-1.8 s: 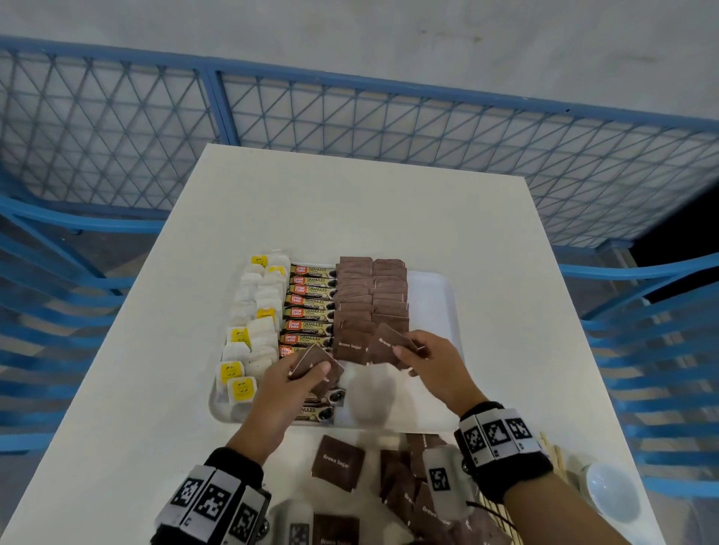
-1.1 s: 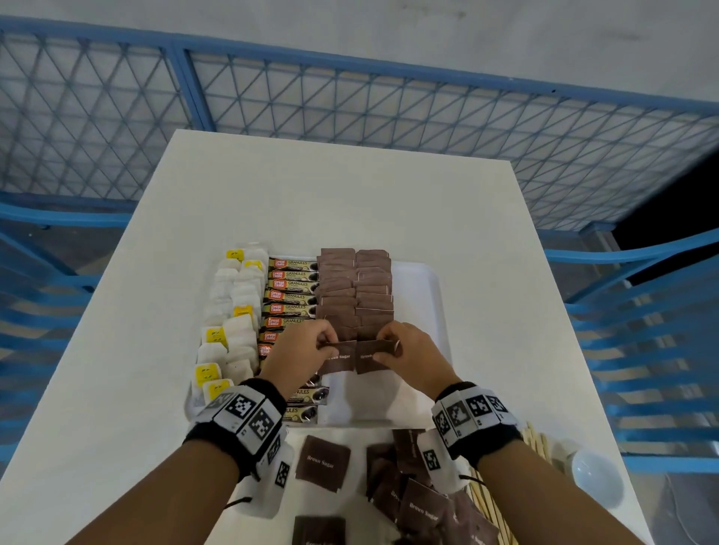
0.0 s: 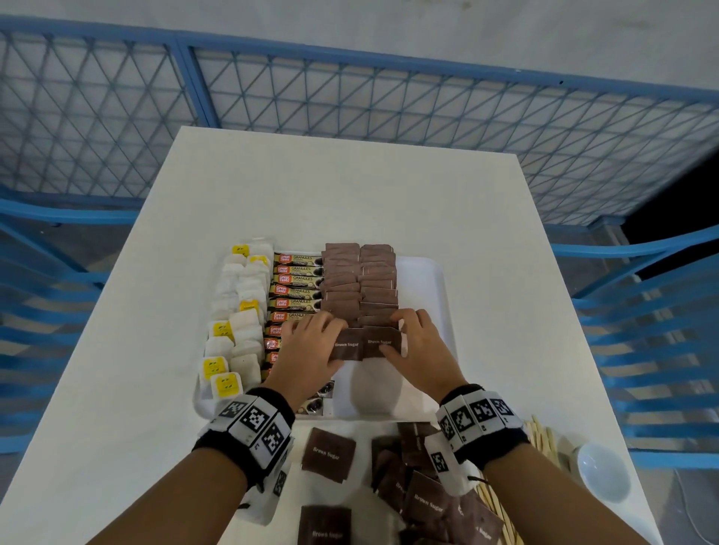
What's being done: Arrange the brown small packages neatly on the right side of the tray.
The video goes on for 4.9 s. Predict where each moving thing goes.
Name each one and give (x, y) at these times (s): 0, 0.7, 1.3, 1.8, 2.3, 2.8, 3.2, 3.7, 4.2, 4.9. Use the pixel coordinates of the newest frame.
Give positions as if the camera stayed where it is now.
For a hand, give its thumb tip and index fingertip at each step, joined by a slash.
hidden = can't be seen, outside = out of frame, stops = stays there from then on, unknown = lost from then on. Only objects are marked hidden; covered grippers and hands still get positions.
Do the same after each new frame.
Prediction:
handful of brown sugar packets: hidden hidden hidden hidden (321, 518) (353, 519) (336, 513) (292, 474) (300, 470) (355, 456)
left hand: (338, 382)/(341, 343) (320, 465)/(339, 420) (321, 461)/(331, 442) outside/(338, 484) (333, 527)/(319, 524) outside/(371, 498) outside/(359, 506) (297, 512)/(320, 446) (309, 509)/(329, 443) (381, 473)/(392, 438)
right hand: (383, 346)/(393, 319) (417, 456)/(395, 416) (428, 421)/(412, 413) outside/(400, 529) outside/(406, 534) (367, 529)/(378, 512) (379, 508)/(385, 485) (415, 506)/(420, 426) (427, 480)/(420, 453) (356, 446)/(347, 388)

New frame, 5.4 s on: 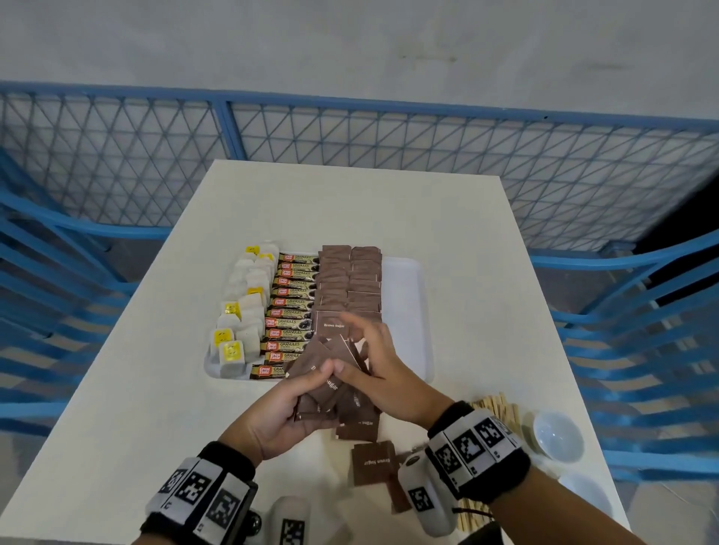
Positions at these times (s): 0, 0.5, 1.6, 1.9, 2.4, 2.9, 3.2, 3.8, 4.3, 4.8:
handful of brown sugar packets: (326, 373) (298, 376) (235, 354) (218, 351) (225, 347) (236, 342) (236, 344) (237, 341) (242, 339) (253, 340)
brown sugar packet: hidden (307, 368) (338, 334) (319, 327) (319, 324) (283, 301) stops
brown sugar packet: hidden hidden hidden hidden hidden (262, 335) (283, 334) (366, 327) (362, 328) (348, 318)
left hand: (345, 361)/(358, 359) (304, 387)/(327, 362) (255, 358)/(259, 337) (231, 349)/(239, 328) (237, 344)/(242, 325) (252, 340)/(258, 323) (257, 346)/(263, 329) (262, 337)/(259, 321) (261, 341)/(259, 324) (272, 343)/(274, 328)
right hand: (331, 361)/(336, 313) (325, 358)/(328, 352) (359, 340)/(357, 334) (338, 332)/(340, 322) (339, 327)/(344, 311) (276, 353)/(281, 346) (300, 342)/(301, 336) (381, 329)/(382, 329) (373, 327)/(384, 319) (291, 334)/(294, 337)

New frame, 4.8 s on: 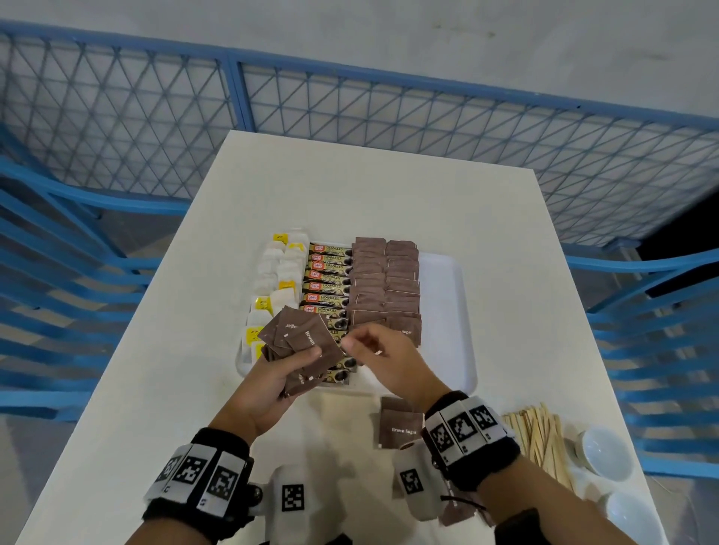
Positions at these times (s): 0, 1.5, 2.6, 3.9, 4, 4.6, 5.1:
handful of brown sugar packets: (300, 347) (280, 346) (290, 348) (303, 358) (307, 360) (302, 361) (312, 359)
brown sugar packet: hidden hidden hidden (340, 353) (347, 358) (415, 343) (405, 336)
left hand: (320, 351)/(323, 335) (299, 341)/(303, 328) (308, 342)/(313, 331) (331, 363)/(336, 347) (335, 366)/(340, 350) (321, 366)/(326, 348) (333, 364)/(335, 348)
right hand: (342, 342)/(343, 345) (374, 334)/(375, 324) (410, 342)/(411, 324) (348, 360)/(351, 347) (351, 363)/(355, 340) (418, 345)/(430, 325) (408, 337)/(427, 312)

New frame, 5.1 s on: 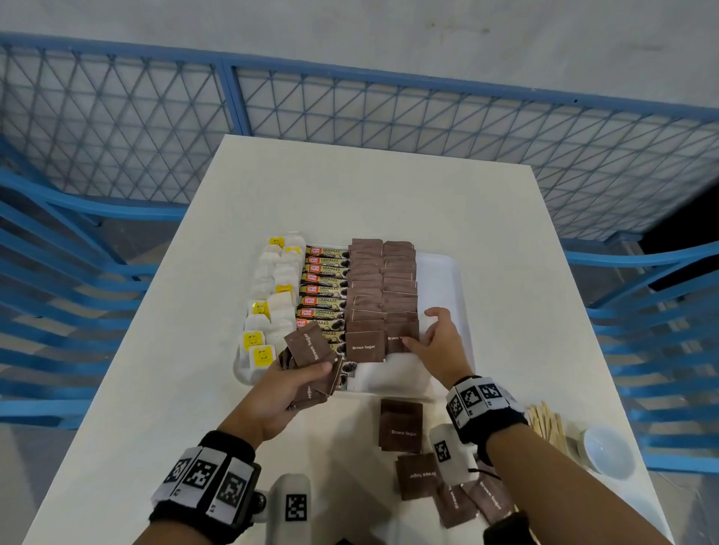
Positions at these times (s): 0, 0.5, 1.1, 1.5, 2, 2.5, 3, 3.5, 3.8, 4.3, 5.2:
handful of brown sugar packets: (309, 363) (321, 372) (307, 361) (298, 362) (296, 362) (308, 362) (298, 360) (319, 370) (313, 371) (319, 369) (317, 365)
brown sugar packet: hidden (326, 348) (378, 342) (376, 357) (366, 351) (359, 350) (362, 350) (365, 351) (365, 351) (365, 351) hidden
brown sugar packet: hidden hidden hidden hidden hidden hidden (345, 346) (348, 374) (390, 355) (407, 345) (407, 340)
left hand: (330, 368)/(332, 351) (347, 374)/(348, 362) (322, 360)/(329, 345) (310, 359)/(315, 339) (309, 361)/(316, 344) (321, 360)/(326, 341) (324, 345)/(326, 340) (340, 376)/(338, 356) (331, 369)/(336, 354) (332, 360)/(335, 347) (341, 366)/(345, 345)
right hand: (406, 338)/(425, 313) (334, 354)/(330, 318) (384, 342)/(383, 343) (385, 356)/(388, 349) (374, 351)/(381, 347) (361, 338)/(372, 337) (355, 352)/(362, 350) (354, 377)/(357, 351) (395, 357)/(398, 352) (412, 347)/(425, 348) (352, 365)/(357, 357)

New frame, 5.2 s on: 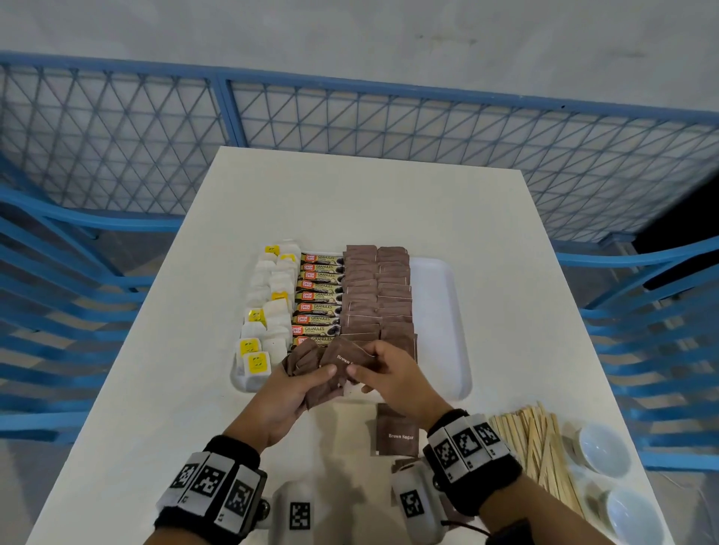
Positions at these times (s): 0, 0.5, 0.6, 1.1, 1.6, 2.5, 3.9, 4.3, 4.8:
brown sugar packet: (349, 360) (366, 367) (364, 366) (363, 361) (362, 363) (361, 366) (361, 366) (361, 366) hidden
brown sugar packet: hidden hidden hidden hidden (340, 370) (398, 359) (400, 371) (398, 365) (400, 352)
left hand: (336, 370)/(340, 350) (318, 367)/(320, 344) (317, 367)/(318, 345) (325, 369)/(322, 347) (331, 373)/(328, 355) (330, 373)/(334, 355) (336, 381)/(335, 368) (334, 385)/(336, 372) (346, 388)/(343, 371)
right hand: (347, 369)/(352, 362) (372, 370)/(377, 363) (370, 369)/(376, 360) (363, 359)/(379, 343) (341, 379)/(343, 373) (406, 359)/(413, 355) (409, 379)/(415, 373) (405, 373)/(414, 353) (352, 378)/(349, 359)

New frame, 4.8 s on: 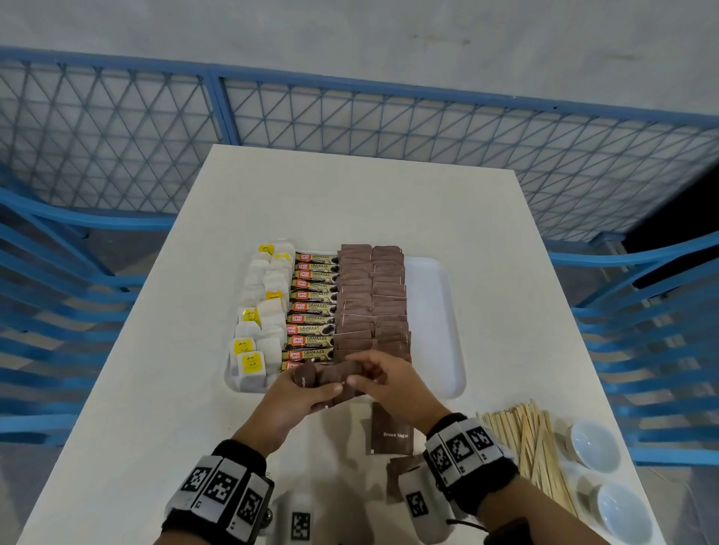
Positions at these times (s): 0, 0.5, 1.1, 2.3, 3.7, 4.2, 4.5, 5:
handful of brown sugar packets: (315, 380) (292, 373) hidden hidden hidden hidden hidden hidden
brown sugar packet: hidden hidden (341, 389) (393, 372) stops
small stack of brown sugar packets: (391, 430) (391, 430) (391, 430) (395, 430) (380, 448) (399, 495) (398, 497) (337, 414)
brown sugar packet: (399, 475) (399, 475) (399, 475) (399, 475) (399, 475) (389, 516) hidden hidden
bunch of brown sugar packets: (459, 508) (459, 508) (459, 508) (459, 508) (482, 491) (475, 499) (451, 473) (383, 441)
left hand: (341, 387)/(339, 370) (311, 373)/(313, 374) (333, 376)/(341, 367) (392, 438)/(390, 401) (381, 458)/(379, 429) (396, 505)/(399, 481) (392, 508)/(394, 483) (350, 418)/(361, 405)
right hand: (348, 377)/(344, 358) (364, 379)/(365, 374) (359, 356)/(354, 365) (394, 374)/(404, 355) (472, 482)/(453, 439) (468, 485)/(458, 453) (447, 464)/(446, 447) (382, 441)/(384, 417)

